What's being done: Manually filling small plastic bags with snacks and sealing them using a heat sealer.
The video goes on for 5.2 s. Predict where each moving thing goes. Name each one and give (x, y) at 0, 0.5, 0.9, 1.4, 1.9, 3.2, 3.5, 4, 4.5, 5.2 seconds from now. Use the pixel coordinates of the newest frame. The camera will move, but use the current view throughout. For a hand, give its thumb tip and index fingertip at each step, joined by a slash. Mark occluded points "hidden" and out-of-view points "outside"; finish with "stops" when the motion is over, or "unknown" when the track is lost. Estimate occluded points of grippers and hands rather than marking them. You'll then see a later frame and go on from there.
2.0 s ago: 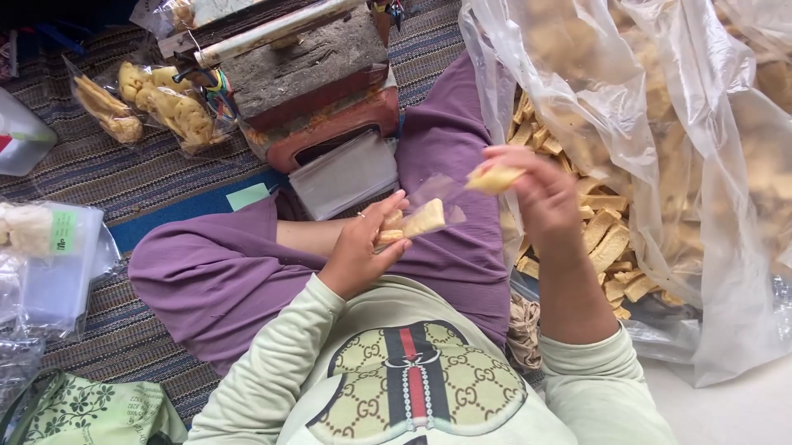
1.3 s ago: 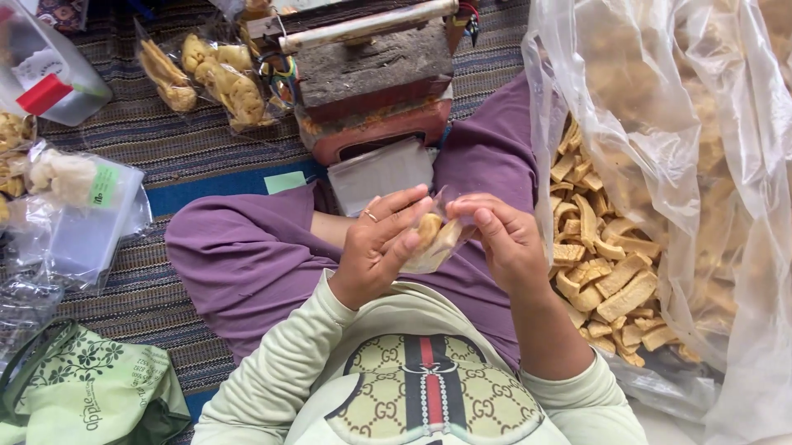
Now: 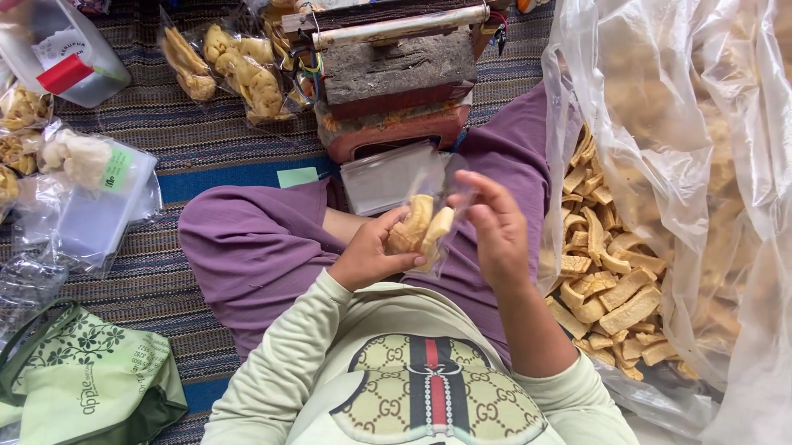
small clear snack bag: (423, 225) (425, 235) (437, 234) (418, 234) (421, 184) (408, 130) (406, 183) (408, 230) (390, 303) (415, 294)
left hand: (425, 267)/(423, 218) (415, 230)/(431, 203) (421, 231)/(426, 224) (384, 203)/(391, 194) (392, 177)/(396, 177) (370, 67)/(373, 69) (407, 152)/(405, 148) (379, 211)/(380, 204) (423, 345)/(421, 259) (341, 360)/(344, 213)
right hand: (476, 208)/(464, 183) (473, 217)/(463, 223) (464, 238)/(464, 231) (469, 214)/(466, 218) (456, 186)/(452, 184) (445, 63)/(445, 64) (397, 145)/(394, 137) (453, 199)/(452, 202) (406, 322)/(423, 264) (444, 271)/(427, 265)

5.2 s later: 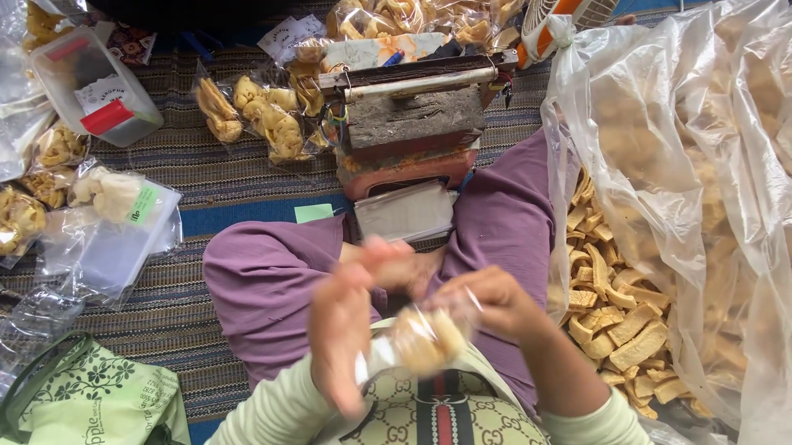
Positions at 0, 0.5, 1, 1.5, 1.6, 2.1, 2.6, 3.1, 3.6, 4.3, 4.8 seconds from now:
small clear snack bag: hidden hidden hidden hidden hidden hidden hidden hidden hidden (398, 205) (416, 241)
stack of empty plastic bags: (405, 213) (405, 213) (405, 213) (412, 209) (413, 207) (424, 211) (429, 215) (427, 215) (424, 215) (400, 217) (400, 217)
left hand: (366, 409)/(371, 273) (376, 193)/(345, 159) (369, 188)/(340, 154) (375, 217)/(338, 190) (386, 231)/(376, 205) (377, 224)/(369, 202) (391, 216)/(391, 184) (393, 214)/(393, 208) (387, 199)/(386, 194) (363, 205)/(366, 200) (411, 235)/(413, 231)
right hand: (455, 314)/(438, 308) (473, 166)/(484, 132) (459, 180)/(468, 136) (472, 183)/(490, 135) (509, 204)/(521, 169) (533, 414)/(529, 394) (545, 366)/(540, 383) (537, 371)/(536, 375) (538, 371)/(537, 372) (554, 369)/(553, 360) (443, 260)/(445, 210)

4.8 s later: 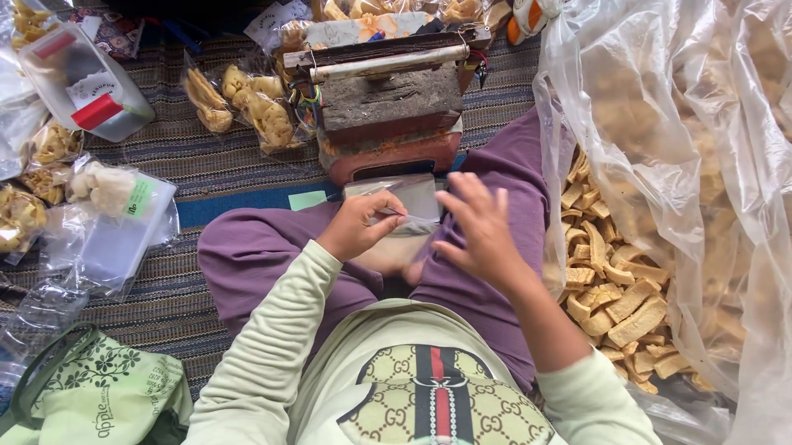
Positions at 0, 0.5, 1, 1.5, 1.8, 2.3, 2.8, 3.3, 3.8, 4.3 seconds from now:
small clear snack bag: (406, 226) (374, 195) (427, 231) (493, 311) (472, 312) (433, 245) (412, 247) (413, 271) (409, 269) (416, 264)
pair of yellow cracker sticks: hidden hidden hidden hidden (632, 242) (497, 247) (433, 284) (429, 285) (436, 291) (423, 269)
left hand: (401, 220)/(403, 215) (309, 178)/(310, 155) (408, 232)/(408, 216) (473, 300)/(473, 246) (432, 273)/(438, 253) (391, 258)/(410, 238) (385, 294)/(405, 275) (398, 284)/(410, 258) (409, 284)/(420, 262) (410, 285)/(432, 254)
right hand: (436, 245)/(435, 195) (442, 240)/(437, 229) (595, 251)/(610, 237) (586, 248)/(580, 230) (624, 256)/(648, 236) (511, 259)/(523, 228) (441, 299)/(459, 271) (435, 300)/(431, 285) (438, 312)/(441, 278) (421, 318)/(421, 276)

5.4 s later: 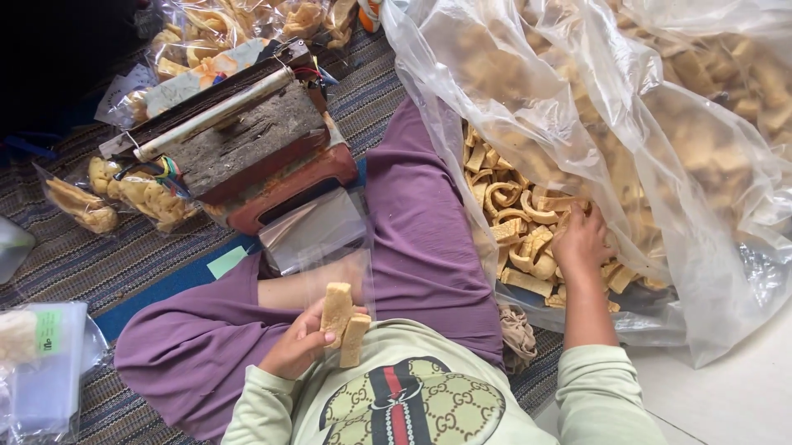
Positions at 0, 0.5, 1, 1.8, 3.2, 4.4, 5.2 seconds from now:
small clear snack bag: (340, 303) (339, 302) (316, 279) (365, 300) (338, 300) (331, 285) (313, 268)
pair of yellow cracker sticks: (344, 324) (341, 320) (316, 295) (350, 318) hidden hidden hidden
yellow cracker stick: hidden hidden (538, 184) (392, 279) hidden hidden hidden
left hand: (332, 339)/(349, 299) (332, 343)/(338, 296) (322, 324)/(307, 270) (355, 326)/(358, 275) (336, 287)/(353, 252) (315, 302)/(311, 302) (282, 277)/(288, 273)
right hand: (567, 234)/(575, 204) (561, 247)/(575, 225) (555, 202)/(551, 176) (418, 262)/(399, 263) (364, 254)/(358, 222) (367, 295)/(366, 286) (352, 263)/(341, 268)

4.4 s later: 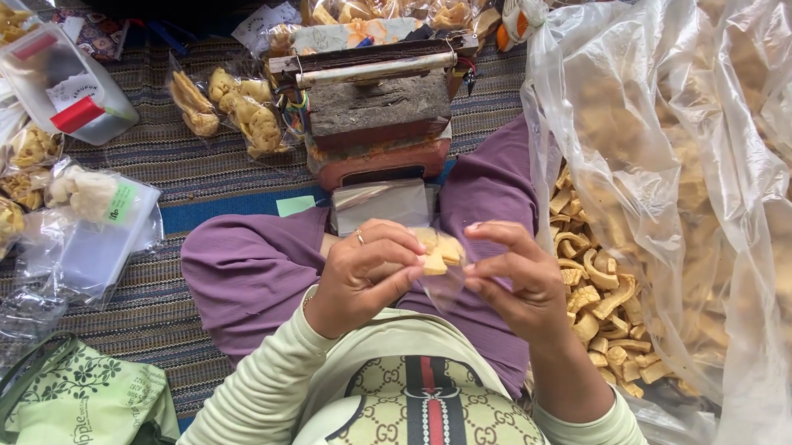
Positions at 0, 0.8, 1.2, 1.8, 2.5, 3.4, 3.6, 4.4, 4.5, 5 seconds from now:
small clear snack bag: (438, 260) (412, 238) (401, 173) (393, 152) (395, 154) (400, 279) (379, 286) (403, 393) (398, 376) (481, 88)
left hand: (423, 269)/(419, 268) (381, 235)/(388, 234) (375, 149)/(376, 154) (354, 102)/(355, 104) (355, 100)/(356, 101) (372, 258)/(374, 252) (327, 262)/(325, 257) outside/(408, 389) (422, 433)/(401, 374) (324, 205)/(336, 186)
right hand: (463, 283)/(466, 274) (447, 249)/(438, 249) (443, 136)/(437, 133) (425, 88)/(424, 91) (424, 88)/(425, 92) (419, 248)/(419, 248) (500, 229)/(492, 242) (416, 359)/(394, 306) (415, 353)/(394, 303) (507, 129)/(489, 118)

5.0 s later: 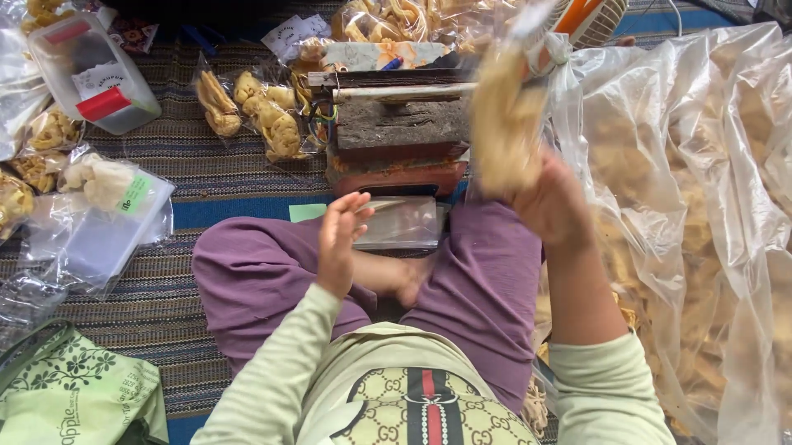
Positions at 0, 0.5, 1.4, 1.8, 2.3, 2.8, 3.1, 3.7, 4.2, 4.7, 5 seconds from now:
small clear plastic bag: hidden hidden (382, 237) (368, 265) (355, 269) (352, 260) stops
yellow cracker piece: hidden hidden hidden hidden hidden hidden (571, 325) (588, 316) (591, 300) (573, 292) (583, 295)
left hand: (346, 212)/(356, 194) (380, 244)/(366, 217) (352, 239)/(340, 209) (348, 236)/(353, 226) (350, 246)/(350, 244) (325, 243)/(324, 237) (323, 248)/(317, 239) (307, 253)/(313, 243) (300, 243)/(304, 238) stops
right hand: (530, 152)/(513, 141) (573, 240)/(574, 226) (544, 338)/(574, 313) (552, 338)/(579, 312) (553, 344)/(576, 316) (551, 340)/(576, 310) (562, 333)/(583, 316) (570, 335)/(592, 304) (586, 329)/(596, 306) (552, 303)/(566, 299) (573, 293)/(577, 296)

